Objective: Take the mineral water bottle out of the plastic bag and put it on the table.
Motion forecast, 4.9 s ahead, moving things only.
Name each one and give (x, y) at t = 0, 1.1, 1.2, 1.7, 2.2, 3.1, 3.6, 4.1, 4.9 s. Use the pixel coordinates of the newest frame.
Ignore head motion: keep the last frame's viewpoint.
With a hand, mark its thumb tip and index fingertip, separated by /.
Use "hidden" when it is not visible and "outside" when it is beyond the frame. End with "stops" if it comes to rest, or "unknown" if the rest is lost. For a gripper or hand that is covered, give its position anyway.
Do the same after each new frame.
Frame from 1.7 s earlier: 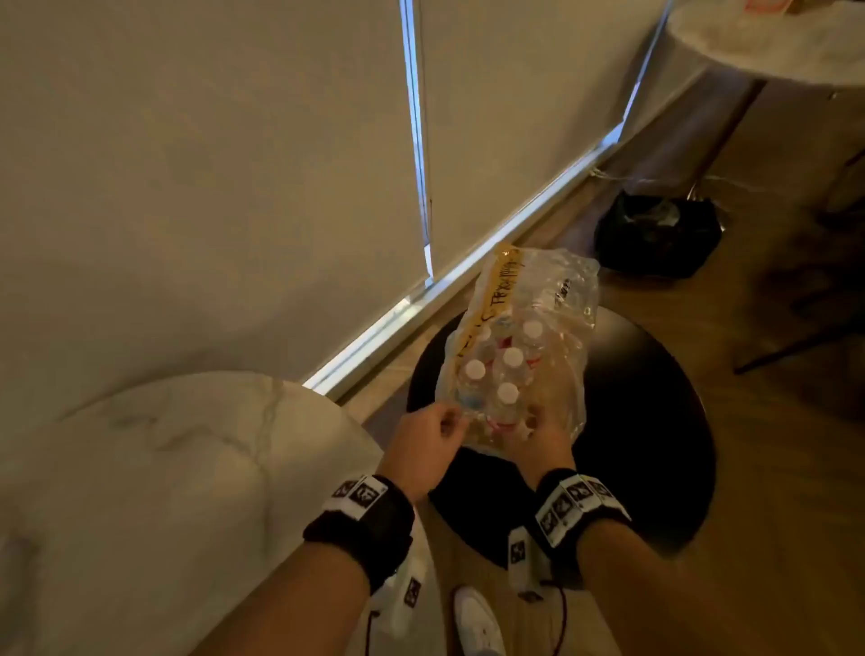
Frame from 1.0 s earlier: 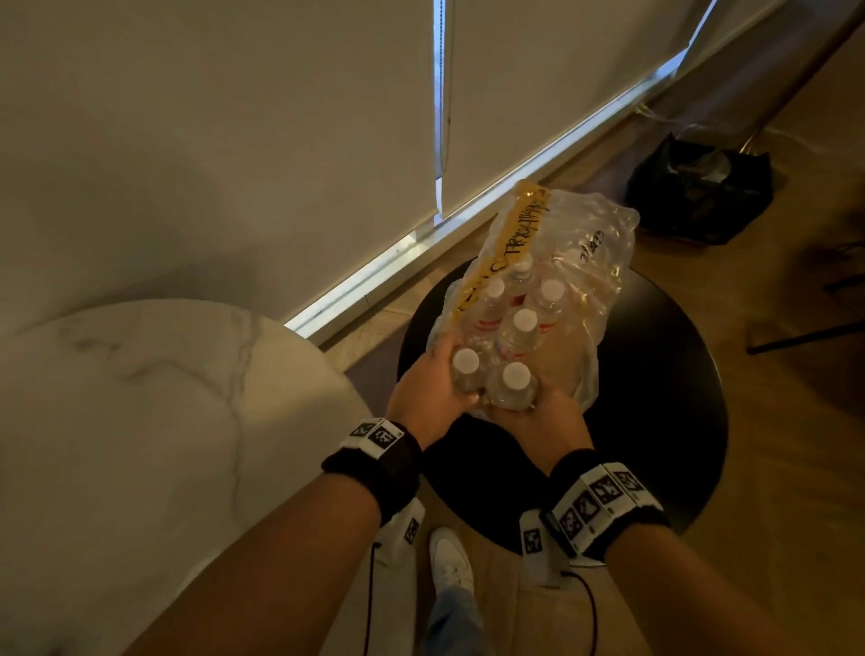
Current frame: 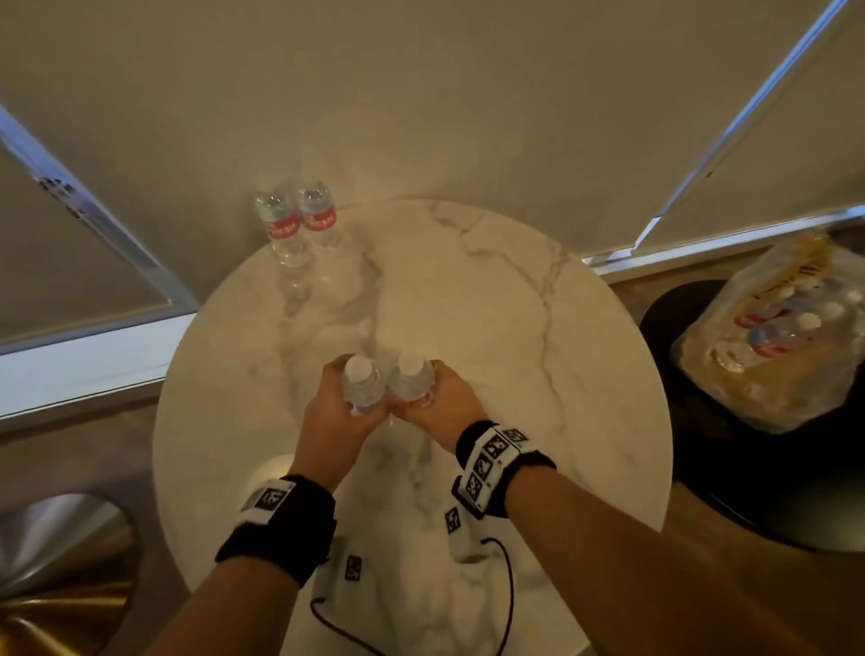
small clear water bottle: (766, 312) (756, 311) (759, 310) (804, 317) (532, 475) (350, 464) stops
small clear water bottle: (781, 335) (770, 343) (772, 346) (833, 352) (609, 480) (406, 451) stops
small clear water bottle: (756, 311) (756, 311) (756, 311) (756, 311) (756, 311) (756, 311) (756, 311) (750, 316) (642, 444)
small clear water bottle: (815, 322) (815, 322) (815, 322) (815, 322) (815, 322) (815, 322) (811, 324) (801, 351) (736, 441)
left hand: (396, 402)/(358, 364) (769, 329)/(766, 321) (776, 325)/(778, 303) (832, 343)/(834, 297) (593, 504)/(546, 465) (414, 569)/(382, 552) (738, 404)/(744, 401) (813, 312)/(798, 306) (696, 461)/(659, 420)
right hand: (386, 410)/(412, 376) (754, 336)/(766, 344) (756, 344)/(758, 350) (811, 353)/(821, 334) (584, 510)/(596, 475) (554, 490)/(558, 485) (805, 333)/(810, 338) (801, 345)/(812, 337) (736, 461)/(736, 425)

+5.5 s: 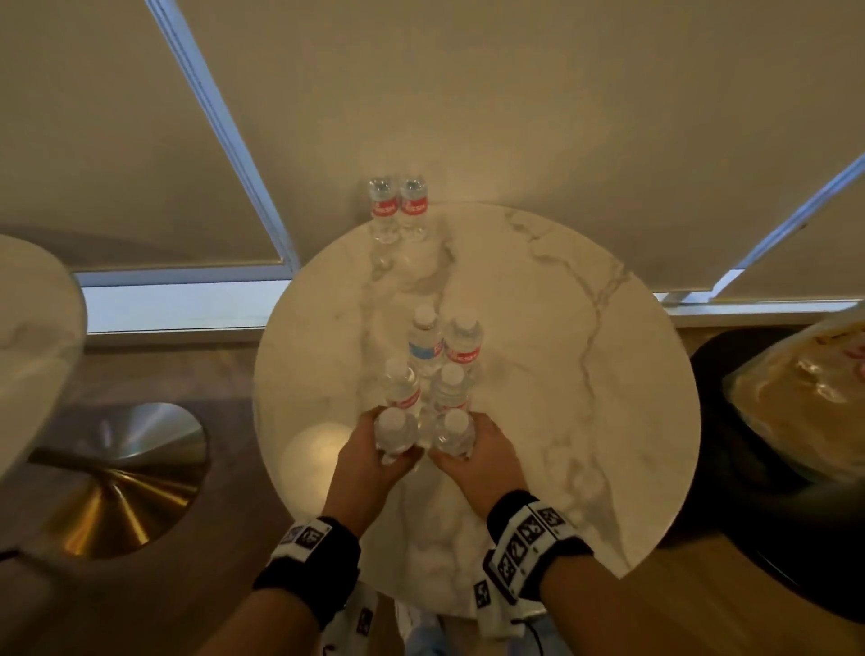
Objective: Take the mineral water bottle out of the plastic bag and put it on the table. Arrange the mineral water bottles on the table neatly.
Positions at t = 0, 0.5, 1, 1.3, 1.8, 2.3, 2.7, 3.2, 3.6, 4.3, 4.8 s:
small clear water bottle: (424, 344) (424, 344) (424, 344) (424, 344) (424, 344) (424, 344) (424, 344) (424, 344) (424, 344) (424, 344) (423, 313)
small clear water bottle: (462, 346) (462, 346) (462, 346) (462, 346) (462, 346) (462, 346) (462, 346) (462, 346) (462, 346) (462, 346) (510, 277)
small clear water bottle: outside outside hidden hidden hidden outside (841, 402) (495, 492) (479, 498) hidden hidden
small clear water bottle: outside outside outside (861, 387) outside outside outside (548, 480) (530, 491) hidden hidden
left hand: (423, 452)/(392, 416) (506, 516)/(488, 519) (827, 402)/(828, 409) (857, 387)/(848, 389) outside/(856, 361) outside (844, 439)/(817, 403) (523, 512)/(502, 463) (506, 530)/(465, 457) (434, 300)/(416, 287) (438, 283)/(437, 276)
right hand: (427, 452)/(456, 421) (623, 473)/(626, 473) outside outside outside outside outside (528, 501)/(543, 461) (519, 531)/(528, 465) (446, 328)/(464, 314) (507, 242)/(514, 236)

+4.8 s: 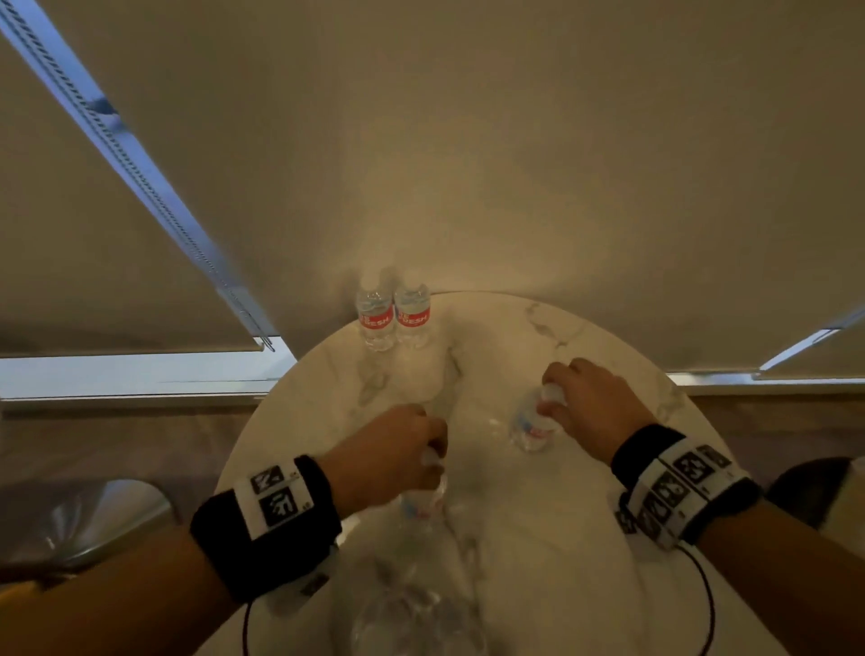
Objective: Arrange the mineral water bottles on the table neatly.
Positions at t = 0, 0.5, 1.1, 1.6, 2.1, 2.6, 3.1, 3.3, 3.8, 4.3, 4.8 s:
small clear water bottle: (423, 490) (455, 323) (447, 313) (447, 300) stops
small clear water bottle: (537, 422) (504, 319) (480, 310) (482, 300) stops
small clear water bottle: (389, 627) (389, 627) (389, 627) (389, 627) (382, 568) (383, 358) (376, 344) stops
small clear water bottle: (458, 632) (458, 632) (458, 632) (458, 632) (463, 554) (421, 361) (410, 336) stops
small clear water bottle: (385, 625) (385, 625) (385, 625) (385, 625) (385, 625) hidden hidden hidden outside (439, 503) (451, 345)
small clear water bottle: (450, 632) (450, 632) (450, 632) (450, 632) (450, 632) hidden hidden hidden outside (502, 490) (485, 342)
left hand: (443, 475)/(441, 455) (468, 297)/(468, 284) (452, 288)/(454, 249) (404, 547)/(412, 535) (388, 583)/(386, 542) (388, 338)/(379, 328) (381, 335)/(362, 305) (362, 380)/(348, 359) outside (456, 522)/(448, 485) (463, 326)/(455, 318)
right hand: (538, 405)/(546, 388) (506, 295)/(509, 282) (478, 292)/(493, 264) (473, 613)/(463, 569) (459, 566)/(461, 536) (410, 337)/(416, 325) (407, 333)/(413, 293) (438, 390)/(445, 359) outside (504, 496)/(508, 470) (485, 326)/(488, 308)

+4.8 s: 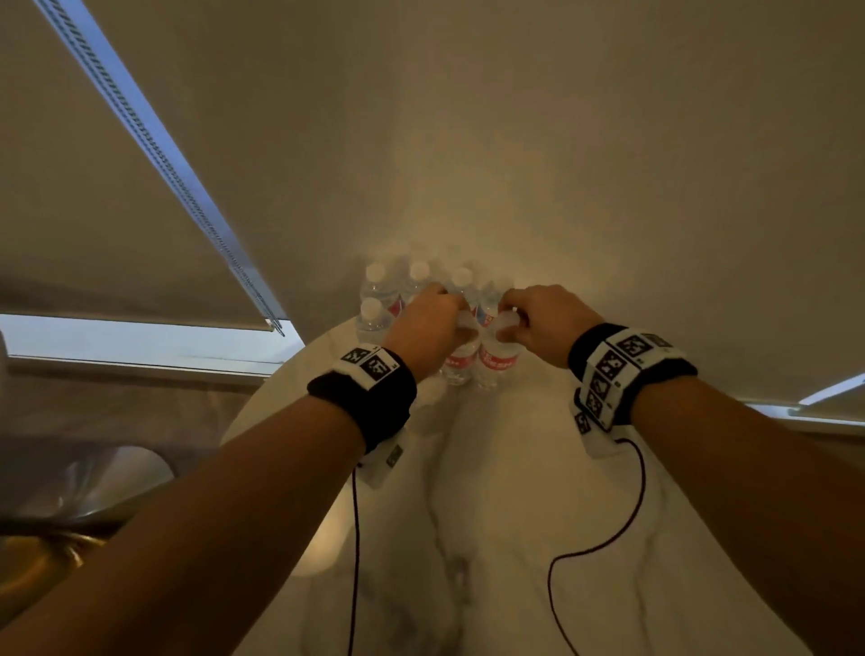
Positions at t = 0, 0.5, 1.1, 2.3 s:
small clear water bottle: outside outside outside (507, 506)
small clear water bottle: outside outside outside (569, 358)
left hand: (473, 331)/(465, 321) (471, 330)/(454, 312) outside (541, 519)/(535, 487)
right hand: (497, 333)/(502, 314) (507, 350)/(521, 302) outside (577, 339)/(583, 322)

